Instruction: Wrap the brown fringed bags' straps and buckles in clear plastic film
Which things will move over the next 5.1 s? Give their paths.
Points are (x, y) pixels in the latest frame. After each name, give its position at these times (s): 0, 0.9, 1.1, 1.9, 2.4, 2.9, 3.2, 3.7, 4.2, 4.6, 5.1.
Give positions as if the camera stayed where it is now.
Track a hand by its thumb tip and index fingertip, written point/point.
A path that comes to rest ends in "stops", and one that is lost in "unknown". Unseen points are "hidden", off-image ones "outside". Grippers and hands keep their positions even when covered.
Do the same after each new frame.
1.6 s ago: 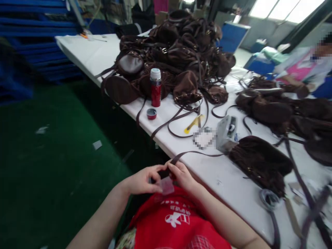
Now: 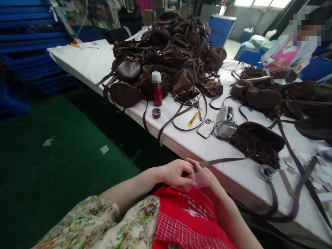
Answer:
brown leather bag strap: (220, 160) (250, 164) (244, 162) (239, 162) (240, 162) (241, 163) (243, 163) (236, 163) (235, 158) (250, 155) (226, 158)
clear plastic film sleeve: (200, 180) (205, 168) (205, 163) (203, 166) (203, 168) (205, 173) (205, 171) (205, 168) (205, 160) (207, 159) (199, 160)
left hand: (196, 185)/(191, 184) (207, 176)/(199, 173) (206, 172)/(200, 171) (204, 169)/(199, 170) (204, 173)/(200, 172) (205, 178)/(202, 177) unknown

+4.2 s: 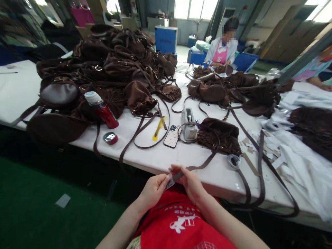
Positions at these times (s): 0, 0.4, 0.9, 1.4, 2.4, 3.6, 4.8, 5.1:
brown leather bag strap: (200, 167) (209, 161) (186, 176) (168, 168) (181, 155) (173, 162) (160, 178) (159, 191)
clear plastic film sleeve: (171, 181) (170, 182) (161, 187) (148, 196) (189, 147) (179, 158) (168, 182) (173, 194)
left hand: (170, 178)/(168, 188) (169, 178)/(167, 188) (162, 185)/(161, 198) (148, 193)/(150, 205) (190, 144)/(191, 152) (174, 168)/(167, 169) (154, 162)/(150, 179) (150, 180)/(143, 191)
right hand: (184, 164)/(176, 165) (180, 168)/(173, 167) (189, 155)/(177, 158) (166, 168)/(160, 171) (191, 179)/(184, 185) (206, 175)/(204, 175) (193, 202)/(187, 198) (238, 211)/(225, 192)

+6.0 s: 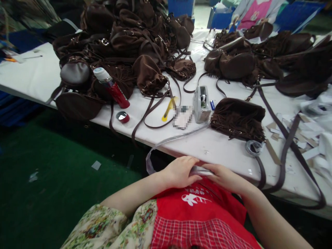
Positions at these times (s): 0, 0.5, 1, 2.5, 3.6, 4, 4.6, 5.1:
brown leather bag strap: (150, 163) (130, 167) (139, 167) (145, 166) (141, 157) (144, 153) (143, 154) (140, 159)
clear plastic film sleeve: (150, 163) (130, 167) (139, 168) (153, 164) (142, 161) (145, 155) (144, 157) (141, 162)
left hand: (198, 173)/(197, 164) (178, 177)/(176, 177) (188, 164)/(190, 176) (144, 172)/(147, 165) (209, 146)/(206, 142) (203, 136)/(199, 126) (211, 144)/(210, 144) (211, 153)/(211, 150)
right hand: (203, 175)/(197, 174) (203, 176)/(200, 180) (223, 144)/(217, 142) (213, 146)/(212, 151) (215, 145)/(215, 148) (213, 143)/(212, 145) (215, 141)/(218, 146) (213, 148)/(218, 150)

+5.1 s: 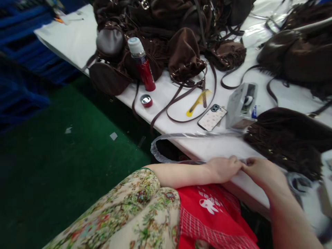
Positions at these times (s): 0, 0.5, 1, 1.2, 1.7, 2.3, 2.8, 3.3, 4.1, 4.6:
brown leather bag strap: (155, 149) (157, 147) (164, 154) (162, 146) (166, 156) (160, 154) (151, 155) (147, 154) (158, 153) (157, 152)
clear plastic film sleeve: (155, 151) (157, 150) (167, 162) (166, 154) (169, 160) (161, 161) (154, 160) (151, 158) (159, 157) (158, 156)
left hand: (238, 171)/(237, 167) (238, 177)/(231, 169) (168, 150)/(165, 147) (162, 149)/(154, 138) (181, 136)/(182, 133) (175, 141)/(177, 141) (151, 149)/(152, 151) (150, 145)/(149, 151) (220, 164)/(214, 154) (235, 163)/(233, 162)
right hand: (240, 164)/(244, 168) (246, 163)/(249, 169) (244, 165)/(246, 165) (243, 165)/(246, 166) (236, 147)/(237, 141) (231, 138)/(233, 135) (231, 138)/(234, 134) (231, 138)/(234, 134) (232, 138)/(240, 134) (246, 143)/(241, 143)

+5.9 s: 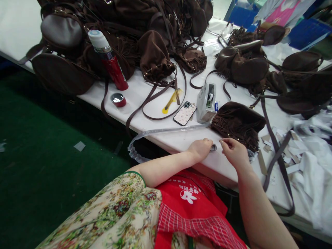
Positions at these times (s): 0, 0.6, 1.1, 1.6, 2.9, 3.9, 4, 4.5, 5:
brown leather bag strap: (131, 147) (131, 148) (135, 140) (135, 142) (138, 145) (139, 143) (138, 144) (142, 146) (143, 143)
clear plastic film sleeve: (132, 151) (132, 152) (135, 143) (134, 146) (138, 148) (139, 146) (138, 147) (142, 150) (143, 149)
left hand: (209, 146)/(210, 146) (204, 152)/(204, 152) (207, 151)/(209, 149) (210, 149)/(206, 149) (197, 152)/(199, 150) (200, 156)/(201, 150) (202, 156)/(201, 151) (200, 157)/(202, 154) (197, 153)/(198, 152)
right hand: (219, 144)/(217, 144) (211, 148)/(213, 152) (220, 151)/(208, 150) (215, 148)/(216, 147) (207, 148)/(206, 148) (205, 149)/(203, 149) (204, 149)/(201, 149) (206, 150)/(205, 151) (202, 148)/(201, 145)

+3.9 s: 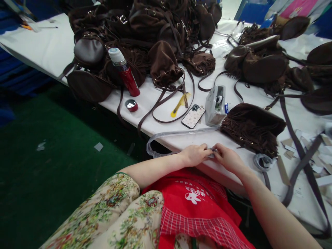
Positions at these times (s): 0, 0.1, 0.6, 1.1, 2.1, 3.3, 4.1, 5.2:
brown leather bag strap: (149, 145) (148, 146) (151, 148) (153, 145) (158, 142) (159, 137) (165, 141) (176, 133)
clear plastic film sleeve: (149, 148) (148, 148) (151, 152) (153, 151) (157, 147) (158, 141) (164, 144) (173, 135)
left hand: (209, 160)/(210, 153) (211, 160)/(210, 155) (209, 161)/(211, 158) (205, 157)/(207, 156) (204, 157)/(206, 157) (188, 156)/(195, 150) (202, 160)/(207, 155) (191, 156)/(191, 155)

